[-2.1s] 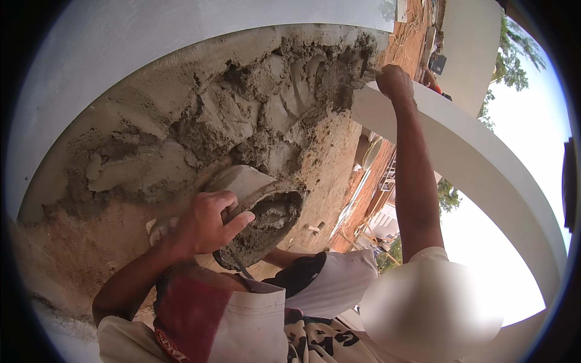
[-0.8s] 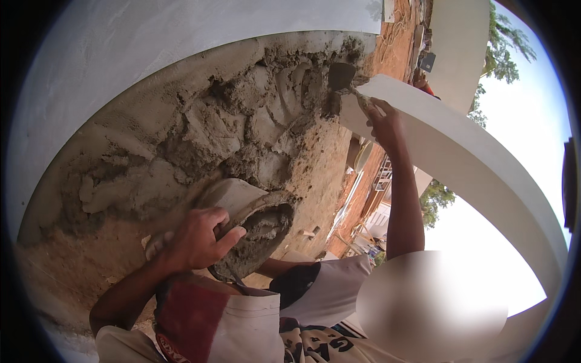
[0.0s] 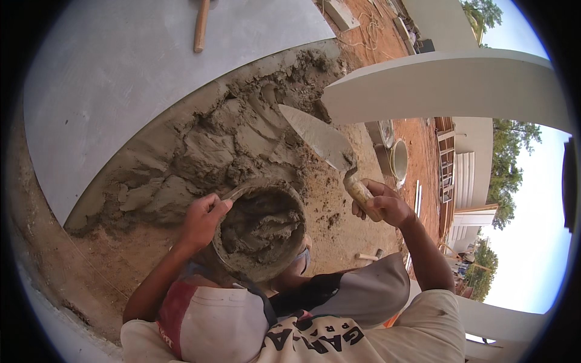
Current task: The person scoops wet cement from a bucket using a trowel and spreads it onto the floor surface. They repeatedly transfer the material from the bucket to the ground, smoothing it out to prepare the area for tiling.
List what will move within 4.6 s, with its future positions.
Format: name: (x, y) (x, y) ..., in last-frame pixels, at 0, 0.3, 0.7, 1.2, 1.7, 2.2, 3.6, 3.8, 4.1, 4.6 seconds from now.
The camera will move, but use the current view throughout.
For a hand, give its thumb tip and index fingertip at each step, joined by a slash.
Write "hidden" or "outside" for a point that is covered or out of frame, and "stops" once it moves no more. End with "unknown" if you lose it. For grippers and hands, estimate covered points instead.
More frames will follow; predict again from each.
steel trowel with wooden handle: (334, 156) (310, 213) (286, 207) (313, 208) (284, 246) (312, 218) (306, 225) (284, 251) (285, 252) (306, 200)
cement-coated bucket with wire handle: (260, 230) (262, 231) (279, 227) (283, 232) (278, 232) (248, 228) (284, 239) (282, 239) (274, 231) (276, 232)
left hand: (229, 201)/(217, 216) (237, 198)/(225, 213) (271, 196)/(252, 210) (276, 197)/(256, 212) (268, 197)/(250, 212) (212, 193)/(214, 196) (286, 208)/(270, 219) (282, 204)/(267, 218) (257, 194)/(246, 212) (263, 195)/(249, 211)
right hand: (369, 205)/(353, 195) (346, 238)/(343, 222) (307, 234)/(304, 216) (329, 234)/(329, 222) (302, 255)/(296, 246) (335, 228)/(324, 230) (319, 241)/(323, 236) (296, 261)/(294, 248) (307, 266)/(303, 253) (323, 225)/(319, 213)

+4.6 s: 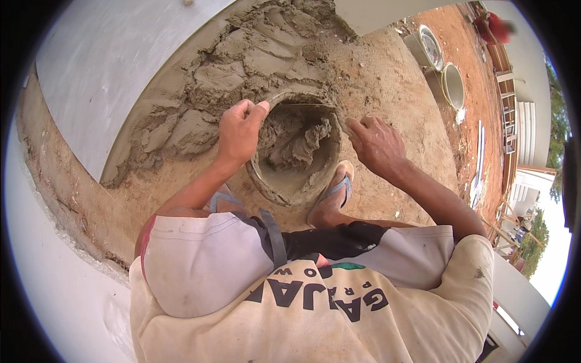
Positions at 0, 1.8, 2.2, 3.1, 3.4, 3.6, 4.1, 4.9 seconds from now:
steel trowel with wooden handle: (330, 113) (323, 99) (311, 14) outside outside outside outside (338, 4)
cement-coated bucket with wire handle: (294, 148) (273, 145) stops
left hand: (266, 104)/(255, 124) (171, 38)/(165, 46) (161, 18)/(152, 14) (153, 24)/(148, 21) stops
right hand: (353, 141)/(348, 127) (350, 126)/(347, 130) (317, 28)/(310, 26) outside outside outside outside/(339, 2) (323, 9)/(324, 11)

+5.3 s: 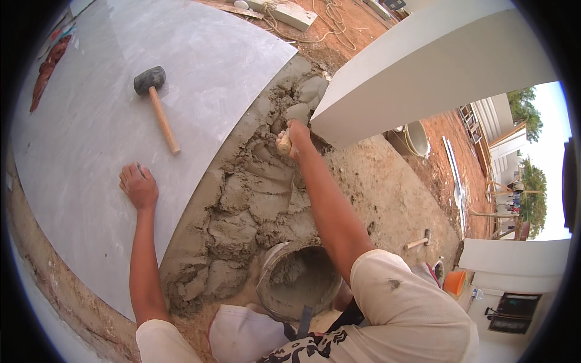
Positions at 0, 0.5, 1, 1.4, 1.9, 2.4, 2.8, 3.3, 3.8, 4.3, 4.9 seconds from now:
steel trowel with wooden handle: (294, 122) (310, 173) (336, 248) (320, 250) (326, 241) (339, 243) (324, 275) (341, 256) (333, 272) (326, 283) (336, 239)
cement-coated bucket with wire handle: (299, 280) (299, 280) (304, 278) (315, 274) (312, 272) (324, 275) (331, 274) (333, 277) (332, 280) (320, 274) (300, 276)
left hand: (141, 169)/(135, 166) (176, 191)/(170, 190) (267, 270)/(255, 278) (290, 259)/(274, 266) (280, 267)/(270, 266) (306, 274)/(295, 272) (321, 275)/(311, 269) (328, 278)/(315, 276) (334, 273)/(323, 275) (300, 268)/(291, 271) (188, 211)/(185, 214)
right hand: (288, 123)/(286, 126) (331, 207)/(330, 193) (376, 261)/(368, 247) (345, 263)/(342, 255) (350, 254)/(343, 245) (358, 253)/(350, 242) (342, 282)/(332, 269) (366, 258)/(360, 255) (349, 276)/(343, 266) (352, 287)/(341, 278) (365, 256)/(356, 251)

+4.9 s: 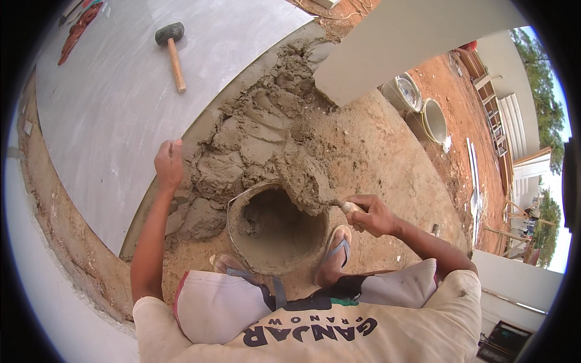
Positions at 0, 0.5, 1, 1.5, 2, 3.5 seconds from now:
steel trowel with wooden handle: (321, 192) (302, 113) (295, 51) (303, 48) (307, 62) (303, 55)
left hand: (179, 143)/(177, 148) (154, 108)/(140, 109) (153, 109)/(138, 110) (151, 112)/(136, 114) stops
right hand: (351, 217)/(343, 212) (310, 133)/(305, 127) (288, 63)/(288, 62) (301, 53)/(297, 53) (300, 66)/(310, 73) (297, 61)/(307, 67)

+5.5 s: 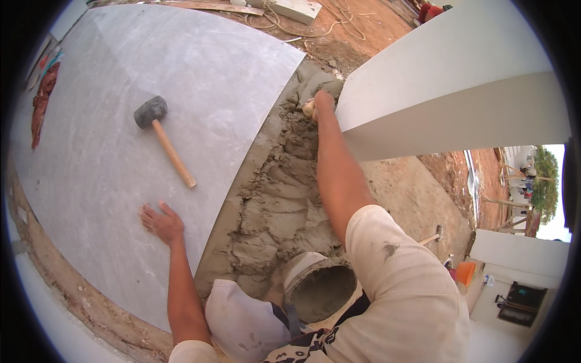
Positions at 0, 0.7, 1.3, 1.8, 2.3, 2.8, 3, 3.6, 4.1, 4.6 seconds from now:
steel trowel with wooden handle: (318, 96) (311, 116) (308, 106) (317, 123) (308, 145) (304, 152) (301, 158) (364, 180) (374, 185) (350, 261)
cement-coated bucket with wire handle: (318, 287) (318, 287) (318, 287) (318, 287) (318, 287) (318, 287) (318, 287) (318, 287) (320, 287) (330, 295)
left hand: (176, 192)/(160, 193) (166, 199)/(151, 201) (167, 198)/(152, 199) (165, 199)/(150, 200) (164, 200)/(148, 202) (167, 196)/(151, 197) (166, 196)/(151, 197) (192, 229)/(182, 224) (270, 284)/(276, 285) (313, 278)/(298, 289)
right hand: (343, 88)/(339, 90) (310, 120)/(312, 125) (307, 112)/(308, 120) (310, 132)/(322, 134) (299, 146)/(297, 152) (295, 161)/(297, 164) (299, 172)/(302, 174) (373, 210)/(380, 197) (376, 210)/(383, 196) (373, 273)/(373, 262)

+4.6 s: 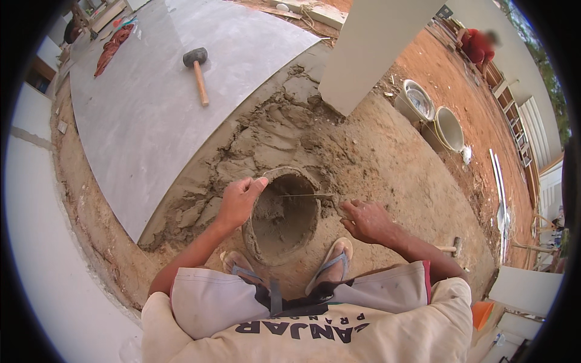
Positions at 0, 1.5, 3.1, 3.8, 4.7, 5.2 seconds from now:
steel trowel with wooden handle: (318, 196) (309, 200) (308, 107) (301, 102) (309, 96) (297, 85)
cement-coated bucket with wire handle: (281, 215) (280, 215) (263, 210) stops
left hand: (263, 180)/(248, 197) (289, 187)/(276, 194) (220, 187)/(220, 203) (222, 188)/(217, 207) stops
right hand: (346, 221)/(346, 207) (323, 218)/(325, 211) (314, 127)/(322, 122) (296, 105)/(294, 113) (306, 95)/(302, 100) (296, 82)/(291, 86)

